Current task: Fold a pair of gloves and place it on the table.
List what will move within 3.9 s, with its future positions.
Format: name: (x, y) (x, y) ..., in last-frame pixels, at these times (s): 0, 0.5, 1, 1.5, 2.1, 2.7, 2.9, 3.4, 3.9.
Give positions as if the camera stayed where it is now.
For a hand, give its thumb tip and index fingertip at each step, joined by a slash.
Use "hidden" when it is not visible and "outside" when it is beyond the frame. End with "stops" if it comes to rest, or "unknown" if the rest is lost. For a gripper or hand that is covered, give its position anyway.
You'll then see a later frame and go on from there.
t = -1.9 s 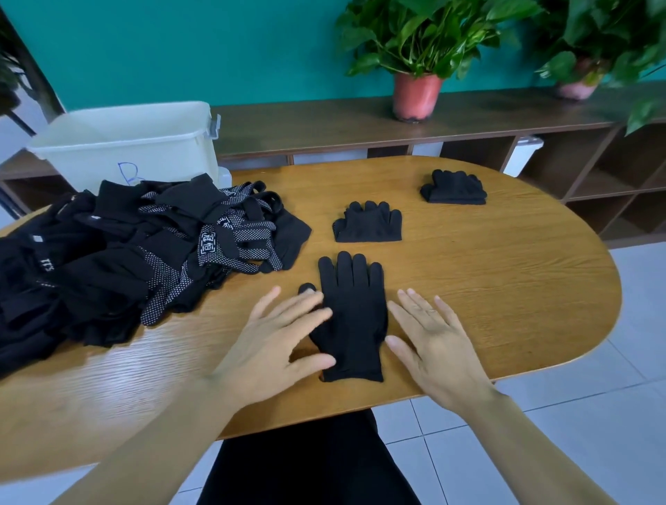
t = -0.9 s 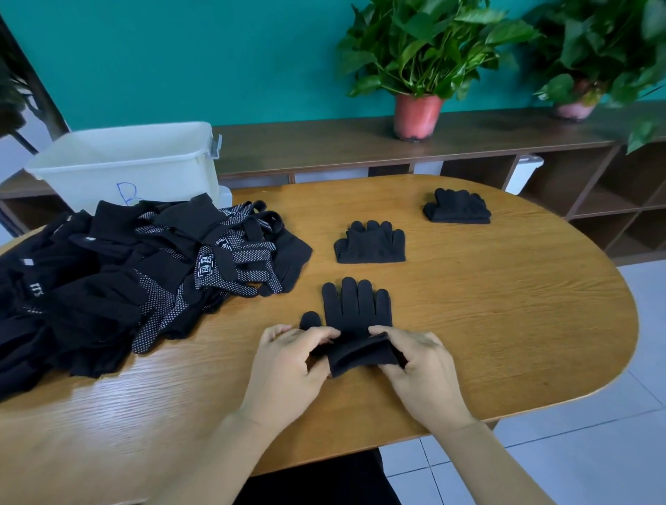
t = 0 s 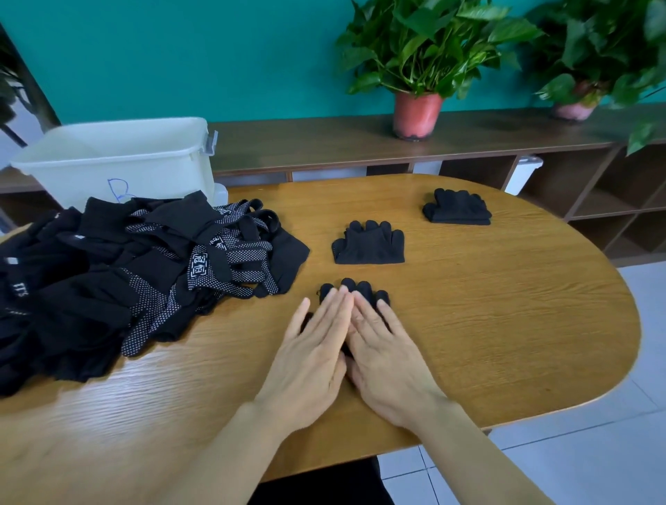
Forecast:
black knit glove: (350, 310) (349, 316) (346, 311) (351, 304) (378, 200) (368, 236) (365, 244) (371, 239) (389, 211)
black knit glove: (369, 245) (369, 245) (369, 245) (369, 245) (369, 245) (369, 245) (369, 245) (371, 251) (391, 221)
left hand: (339, 342)/(347, 290) (342, 341)/(336, 302) (341, 337)/(331, 306) (312, 331)/(331, 299) (353, 200)/(363, 188) (336, 263)/(351, 230) (336, 271)/(352, 240) (346, 273)/(360, 258) (372, 246)/(381, 230)
right hand: (344, 346)/(343, 302) (351, 348)/(365, 303) (370, 331)/(364, 304) (386, 326)/(370, 302) (396, 196)/(382, 185) (397, 243)/(385, 220) (395, 255)/(382, 237) (386, 273)/(378, 257) (410, 239)/(403, 222)

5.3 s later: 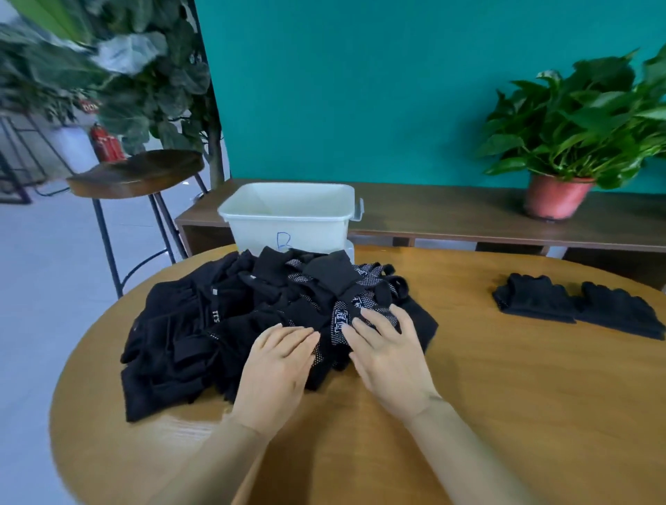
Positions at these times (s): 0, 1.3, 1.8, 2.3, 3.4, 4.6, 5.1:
black glove with dotted palm: (346, 321) (402, 362) (436, 473) (489, 456) (496, 450) (482, 439) (491, 437)
left hand: (310, 350)/(316, 335) (361, 314)/(359, 308) (454, 378)/(448, 366) (473, 422)/(441, 424) (470, 421)/(481, 377) (387, 412)/(371, 372) (298, 371)/(306, 354)
right hand: (358, 350)/(350, 327) (403, 321)/(391, 284) (464, 442)/(450, 418) (520, 398)/(527, 422) (552, 460)/(521, 429) (453, 433)/(456, 415) (369, 374)/(366, 361)

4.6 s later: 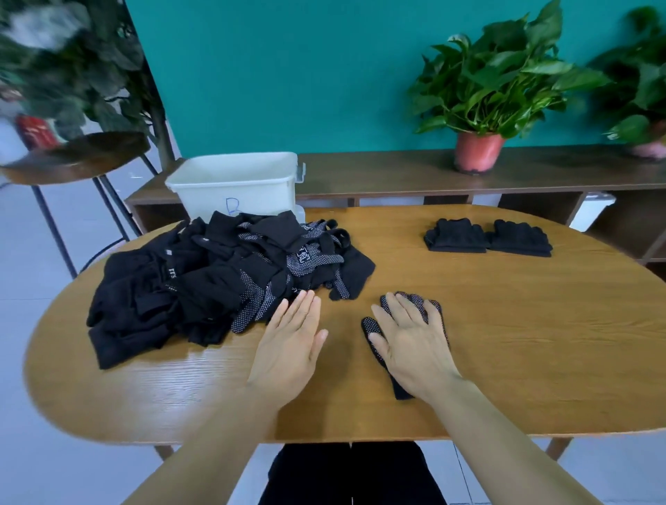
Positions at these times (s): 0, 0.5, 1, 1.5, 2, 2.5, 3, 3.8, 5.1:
black glove with dotted palm: (253, 292) (253, 292) (257, 289) (251, 264) (274, 248) (326, 269) (376, 281) (489, 254) (485, 338)
left hand: (323, 326)/(313, 302) (251, 309)/(258, 297) (249, 266)/(249, 256) (239, 238)/(241, 222) (259, 204)/(263, 205) (340, 259)/(328, 242) (368, 256)/(338, 277) (475, 237)/(479, 245) (501, 357)/(484, 313)
right hand: (376, 335)/(384, 327) (313, 306)/(310, 296) (263, 286)/(283, 279) (258, 232)/(258, 230) (284, 212)/(307, 222) (326, 221)/(326, 237) (392, 240)/(393, 223) (516, 237)/(553, 255) (497, 340)/(500, 311)

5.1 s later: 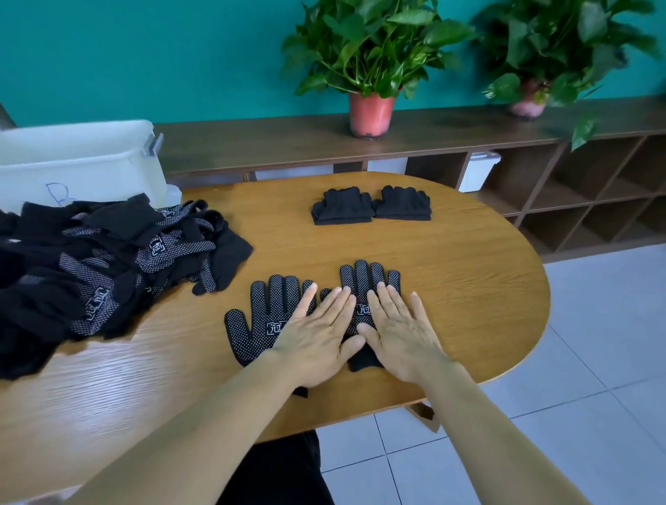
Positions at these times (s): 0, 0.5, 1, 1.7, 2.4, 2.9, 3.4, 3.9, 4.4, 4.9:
black glove with dotted palm: (364, 310) (382, 297) stops
black glove with dotted palm: (156, 237) (156, 237) (156, 237) (153, 235) (118, 206) (113, 266) (160, 271) (175, 278) (177, 257) (191, 352)
left hand: (363, 333)/(353, 288) (246, 322)/(252, 270) (119, 316)/(125, 294) (130, 252)/(131, 228) (64, 169)/(79, 174) (56, 206)/(51, 235) (82, 221)/(71, 232) (137, 251)/(147, 243) (122, 266)/(106, 277) (101, 397)/(144, 381)
right hand: (359, 316)/(370, 283) (279, 320)/(294, 290) (192, 304)/(205, 277) (168, 241)/(162, 217) (105, 175)/(103, 176) (101, 209)/(139, 224) (143, 213)/(163, 238) (149, 235)/(159, 209) (156, 271)/(172, 280) (190, 412)/(168, 399)

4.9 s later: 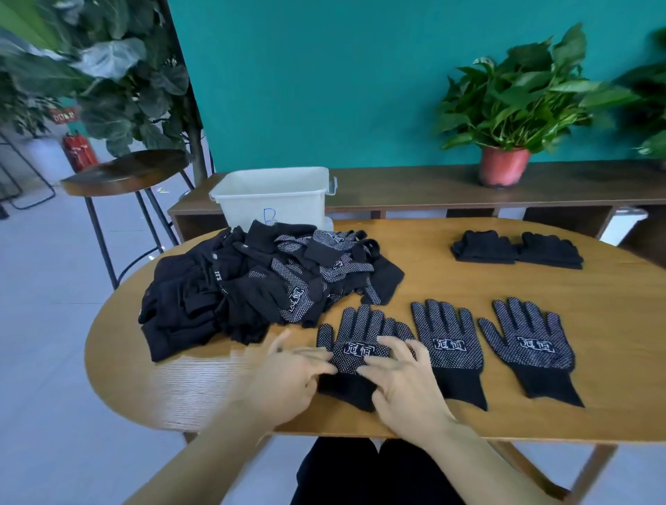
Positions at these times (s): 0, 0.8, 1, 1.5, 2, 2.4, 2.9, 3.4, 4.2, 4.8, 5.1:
black glove with dotted palm: (328, 248) (328, 248) (328, 248) (328, 246) (323, 243) (329, 231) (338, 268) (360, 259) (480, 286) (549, 275) (548, 257)
left hand: (314, 370)/(340, 366) (326, 320)/(329, 311) (317, 285)/(322, 274) (316, 264)/(323, 241) (306, 216)/(316, 218) (309, 196)/(312, 193) (318, 228)/(300, 239) (369, 249)/(364, 236) (462, 270)/(457, 281) (534, 249)/(537, 263) (527, 233)/(532, 241)
right hand: (381, 399)/(362, 384) (365, 322)/(368, 319) (356, 287)/(358, 280) (333, 262)/(332, 251) (327, 220)/(319, 226) (343, 188)/(341, 208) (349, 228)/(350, 243) (351, 221)/(347, 233) (491, 254)/(508, 277) (558, 246)/(586, 274) (555, 230)/(586, 247)

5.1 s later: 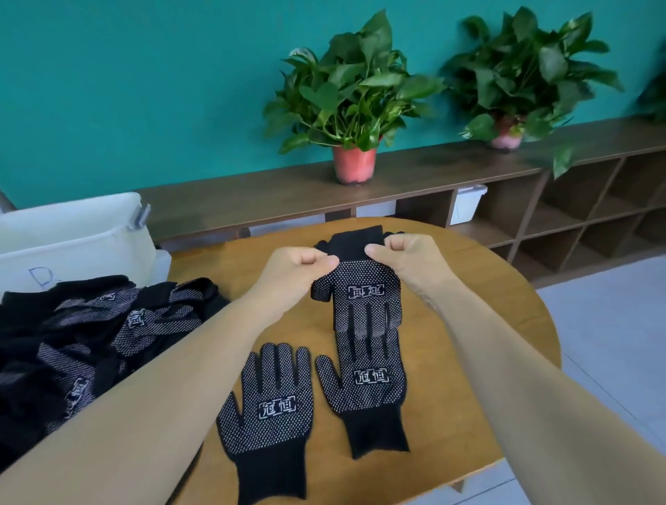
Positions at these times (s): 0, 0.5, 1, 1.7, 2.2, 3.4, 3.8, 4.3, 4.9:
black glove with dotted palm: (368, 385) (368, 385) (368, 385) (368, 385) (368, 385) (368, 385) (368, 385) (373, 399) (369, 362)
black glove with dotted palm: (361, 281) (363, 298) (363, 366) (365, 374) (365, 376) (364, 383) (366, 384) (370, 379) (368, 358)
left hand: (337, 257)/(345, 265) (342, 286)/(346, 294) (343, 401)/(342, 398) (333, 399)/(343, 401) (323, 408)/(345, 404) (366, 420)/(347, 358) (378, 465)/(367, 429) (365, 438)/(366, 416) (353, 374)/(342, 363)
right hand: (365, 248)/(392, 265) (370, 279)/(394, 296) (387, 419)/(369, 390) (406, 429)/(379, 395) (414, 413)/(383, 393) (375, 411)/(374, 355) (391, 408)/(394, 373) (392, 435)/(388, 387) (390, 371)/(393, 357)

